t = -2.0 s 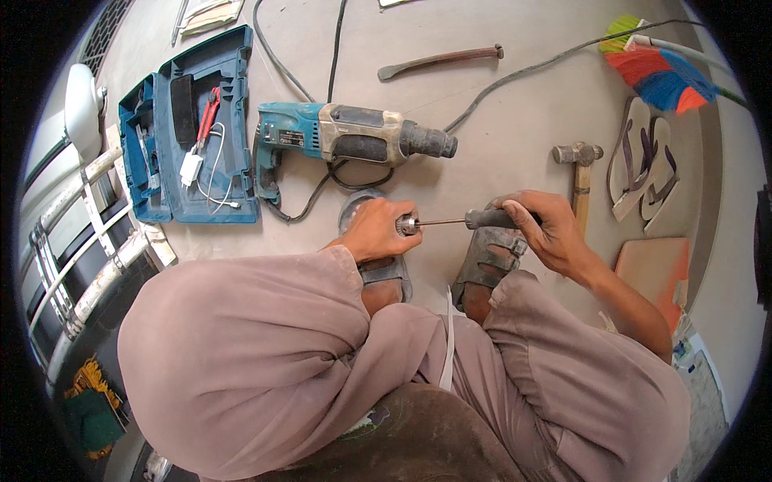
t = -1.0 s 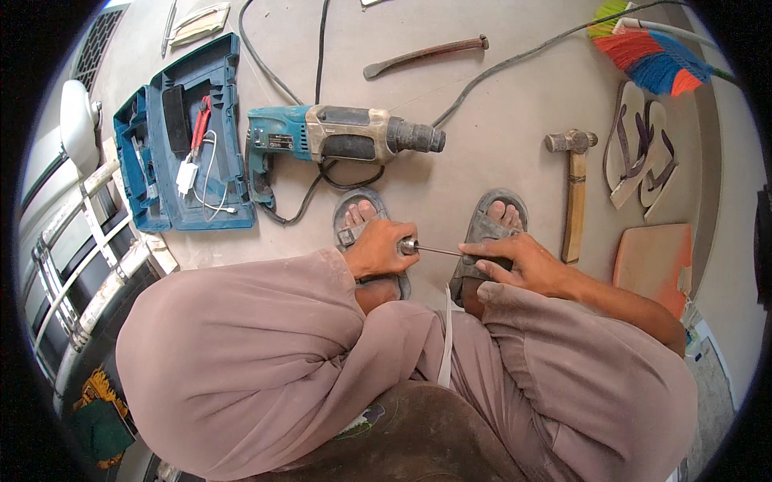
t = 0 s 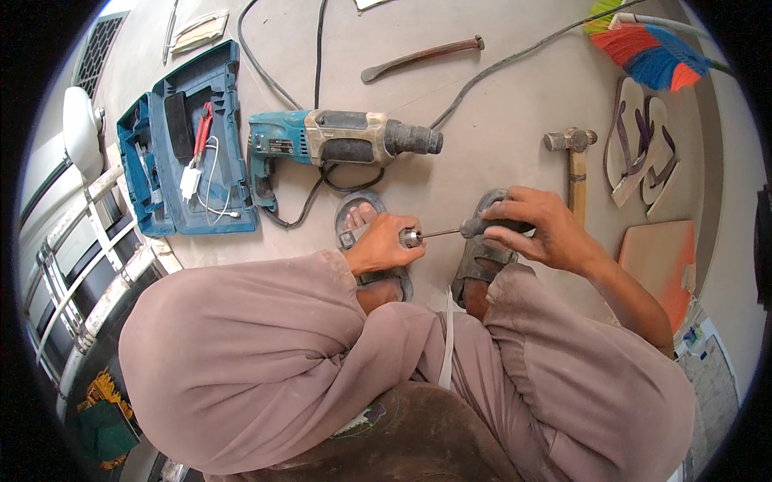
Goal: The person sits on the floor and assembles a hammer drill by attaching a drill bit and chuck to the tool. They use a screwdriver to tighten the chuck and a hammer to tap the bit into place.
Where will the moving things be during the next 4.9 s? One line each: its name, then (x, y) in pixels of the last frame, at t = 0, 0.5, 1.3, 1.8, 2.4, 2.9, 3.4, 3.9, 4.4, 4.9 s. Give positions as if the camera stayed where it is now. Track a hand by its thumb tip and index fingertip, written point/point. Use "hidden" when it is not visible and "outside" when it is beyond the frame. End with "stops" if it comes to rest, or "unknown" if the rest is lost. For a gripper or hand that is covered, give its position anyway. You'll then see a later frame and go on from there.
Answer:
black-handled screwdriver: (473, 228) (470, 224) (485, 212) (471, 242) (496, 222) (491, 223) (469, 245) (475, 238) (469, 245) (523, 151)
metal drill chuck with shank: (410, 237) (408, 240) (406, 248) (399, 248) (409, 248) (406, 245) (400, 249) (399, 240) (398, 249) (383, 209)
left hand: (422, 247)/(413, 240) (423, 253)/(412, 247) (426, 207)/(414, 261) (403, 268)/(394, 264) (441, 225)/(426, 266) (429, 242)/(423, 255) (396, 274)/(407, 260) (389, 267)/(407, 255) (392, 272)/(413, 260) (405, 228)/(396, 211)
right hand: (496, 230)/(494, 216) (499, 234)/(496, 216) (517, 199)/(510, 193) (496, 254)/(472, 227) (514, 226)/(505, 204) (513, 231)/(502, 204) (499, 257)/(468, 233) (501, 250)/(472, 228) (495, 259)/(463, 245) (535, 176)/(533, 151)

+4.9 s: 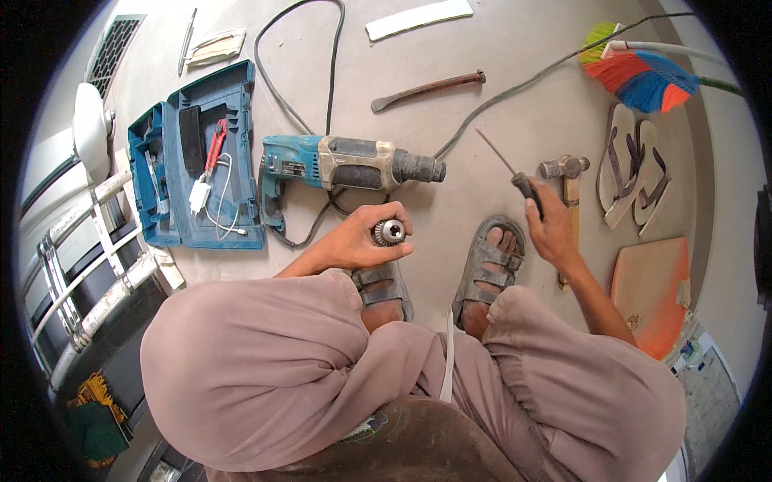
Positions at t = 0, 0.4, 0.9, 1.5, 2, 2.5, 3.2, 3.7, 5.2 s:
black-handled screwdriver: (519, 180) (502, 180) (495, 180) stops
metal drill chuck with shank: (388, 233) (398, 236) (419, 218) (486, 186) (480, 190) (471, 183) (460, 179) (448, 173) hidden
left hand: (409, 251)/(401, 235) (419, 250)/(413, 235) (444, 232)/(438, 211) (413, 181)/(414, 153) (382, 190)/(381, 138) (386, 196)/(390, 141) (383, 193)/(404, 137) (363, 184)/(390, 140) unknown
right hand: (530, 202)/(528, 178) (511, 203)/(516, 178) (444, 252)/(443, 217) (475, 192)/(483, 176) (468, 198)/(477, 177) (460, 193)/(457, 174) (491, 206)/(501, 169) (467, 233)/(468, 220) unknown

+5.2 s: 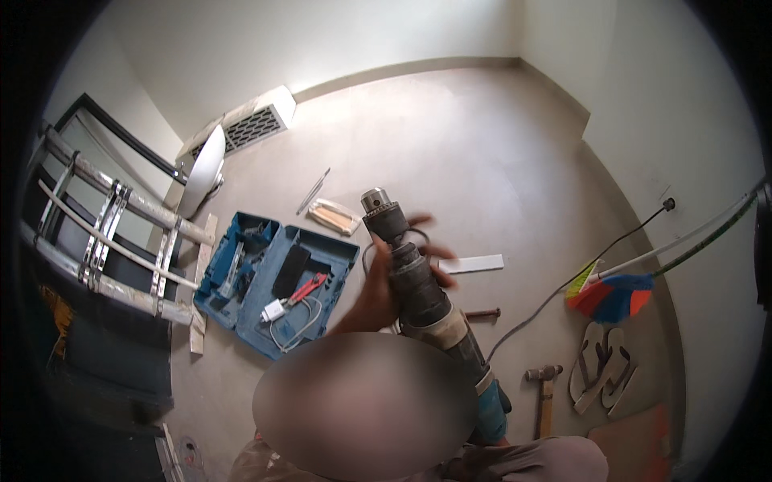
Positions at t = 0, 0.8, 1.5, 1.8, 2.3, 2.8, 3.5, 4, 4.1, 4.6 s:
metal drill chuck with shank: hidden (393, 272) (403, 253) (403, 254) (399, 253) (369, 242) (369, 258) (368, 261) (368, 261) (364, 248)
teal Makita corded hammer drill: hidden (432, 384) (448, 372) (449, 372) (446, 367) (451, 323) (449, 334) (451, 341) (449, 342) (442, 343)
left hand: (378, 229)/(418, 229) (415, 290)/(421, 292) (367, 250)/(427, 245) (370, 255)/(426, 245) (371, 252)/(419, 242) (362, 227)/(374, 242) (360, 241)/(373, 256) (357, 252)/(378, 256) (355, 253)/(377, 256) (346, 243)/(380, 237)

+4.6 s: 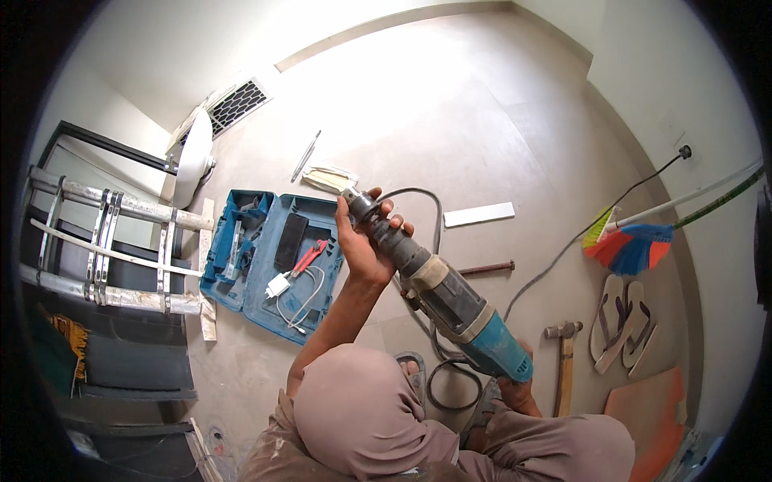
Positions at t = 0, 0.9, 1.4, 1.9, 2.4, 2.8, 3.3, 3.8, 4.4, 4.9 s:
metal drill chuck with shank: (359, 205) (363, 243) (354, 243) (359, 243) (364, 238) (352, 232) (349, 229) (345, 237) stops
teal Makita corded hammer drill: (456, 306) (442, 338) (439, 337) (440, 344) (447, 334) (448, 290) (445, 295) (432, 319) (441, 304) (447, 308)
left hand: (339, 202)/(376, 190) (345, 231)/(376, 232) (365, 231)/(369, 240) (370, 235)/(371, 247) (374, 227)/(374, 236) (364, 215)/(360, 224) (362, 212)/(357, 221) (351, 219)/(348, 229) stops
right hand: (493, 375)/(512, 339) (469, 395)/(490, 371) (467, 390)/(486, 366) (468, 388)/(484, 365) (476, 380)/(491, 360) (492, 340)/(504, 316) (495, 343)/(504, 319) (475, 379)/(494, 349) (492, 358)/(518, 317) (495, 360)/(507, 329)

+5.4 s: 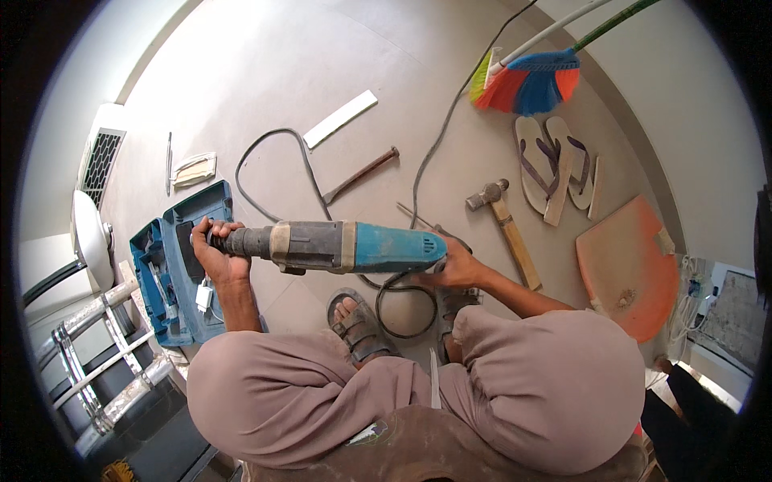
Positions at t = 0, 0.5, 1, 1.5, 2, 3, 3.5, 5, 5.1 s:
metal drill chuck with shank: (205, 239) (206, 269) (206, 261) (220, 249) (219, 240) (217, 236) (231, 236) stops
teal Makita corded hammer drill: (335, 247) (325, 309) (332, 276) (344, 268) (345, 277) (368, 283) (357, 276) (362, 284) (360, 285)
left hand: (203, 219)/(207, 228) (194, 262)/(202, 262) (198, 241)/(204, 247) (211, 231)/(217, 239) (221, 223)/(228, 225) (225, 227)/(234, 236) (242, 228)/(257, 221) (240, 222)/(246, 233) (239, 224)/(246, 235)
right hand: (417, 282)/(409, 238) (423, 340)/(398, 301) (427, 309)/(424, 265) (434, 300)/(431, 256) (432, 301)/(417, 275) (440, 290)/(432, 280) (439, 302)/(429, 277) (436, 302)/(428, 283) (437, 303)/(428, 283)

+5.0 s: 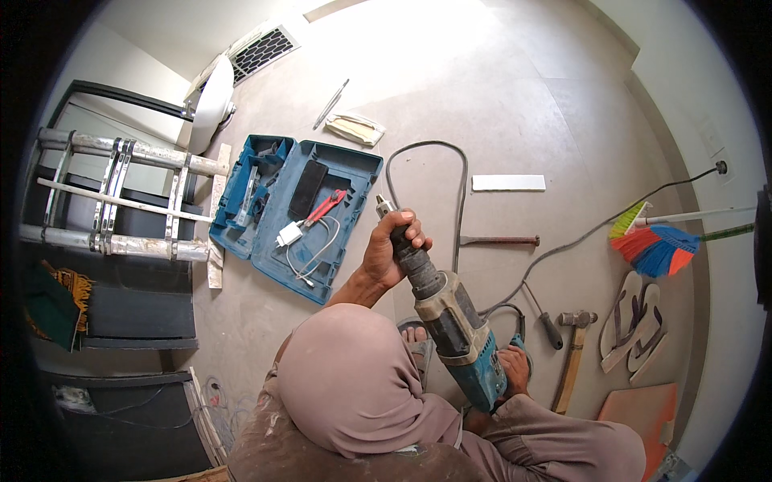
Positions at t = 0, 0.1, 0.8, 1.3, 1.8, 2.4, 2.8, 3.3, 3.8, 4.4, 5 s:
metal drill chuck with shank: (388, 214) (383, 215) (367, 203) (365, 198) (359, 214) (386, 223) (378, 221) (383, 214) (381, 220) (365, 232) (381, 230)
teal Makita corded hammer drill: (456, 328) (454, 328) (454, 327) (464, 308) (459, 296) (475, 304) (472, 307) (473, 306) (464, 296) (448, 299) (468, 300)
left hand: (405, 213)/(401, 225) (404, 214)/(400, 226) (384, 202)/(383, 212) (372, 189)/(375, 201) (371, 196)/(366, 206) (405, 210)/(401, 218) (387, 210)/(389, 219) (354, 194)/(396, 200) (372, 204)/(390, 209) (358, 217)/(371, 227) (366, 211)/(388, 216)
right hand: (487, 376)/(493, 358) (486, 377)/(493, 358) (488, 374)/(493, 355) (488, 377)/(494, 352) (504, 352)/(497, 333) (515, 354)/(508, 338) (521, 345)/(505, 331) (544, 342)/(501, 332) (538, 330)/(493, 329) (504, 345)/(512, 326) (517, 344)/(539, 317)

